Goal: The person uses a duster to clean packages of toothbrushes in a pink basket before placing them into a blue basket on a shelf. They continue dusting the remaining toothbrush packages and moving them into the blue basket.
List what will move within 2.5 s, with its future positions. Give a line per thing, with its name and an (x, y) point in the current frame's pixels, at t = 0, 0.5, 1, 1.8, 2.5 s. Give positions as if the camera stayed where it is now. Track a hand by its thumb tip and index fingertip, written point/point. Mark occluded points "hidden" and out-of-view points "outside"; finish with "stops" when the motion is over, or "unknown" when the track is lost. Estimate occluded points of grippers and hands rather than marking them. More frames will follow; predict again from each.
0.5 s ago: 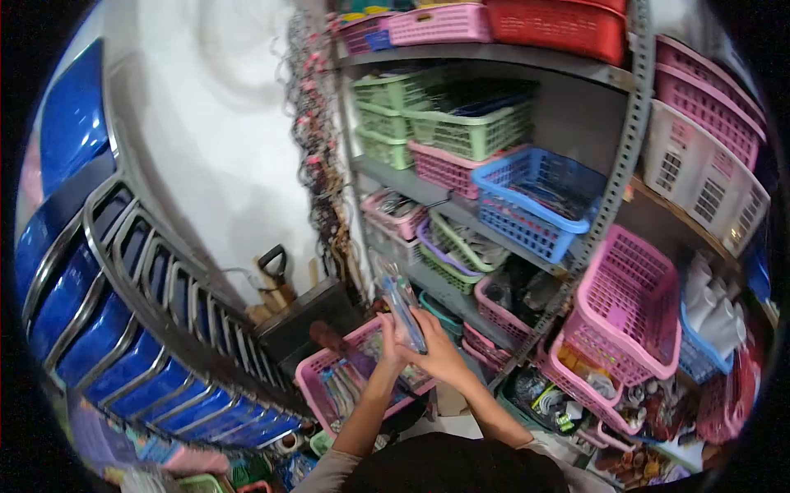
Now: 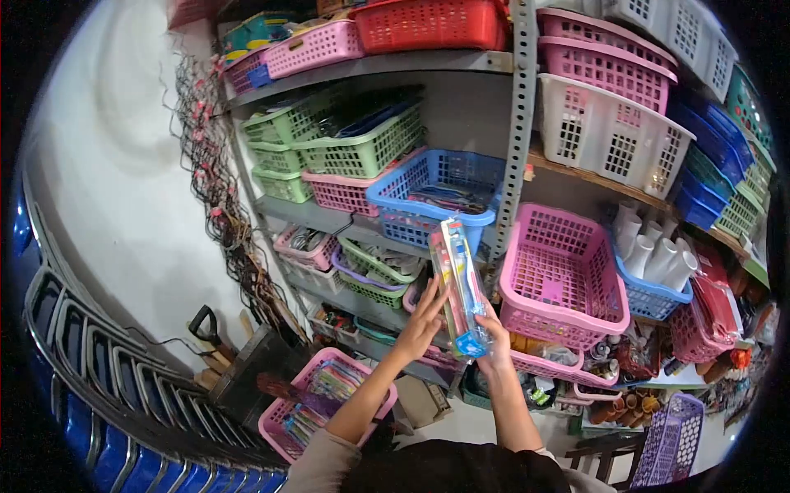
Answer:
bunch of toothbrush packages: (459, 288) (505, 288) (500, 292) (423, 217) (418, 229)
blue plastic basket of toothbrushes: (438, 197) (438, 197) (429, 213) (395, 259) (393, 257)
left hand: (441, 320)/(449, 287) (460, 239)/(452, 204) (440, 269)/(430, 247) (384, 347)/(380, 335) (380, 346)/(378, 331)
right hand: (478, 317)/(472, 292) (529, 323)/(512, 297) (527, 331)/(512, 302) (448, 235)/(437, 214) (432, 256)/(423, 236)

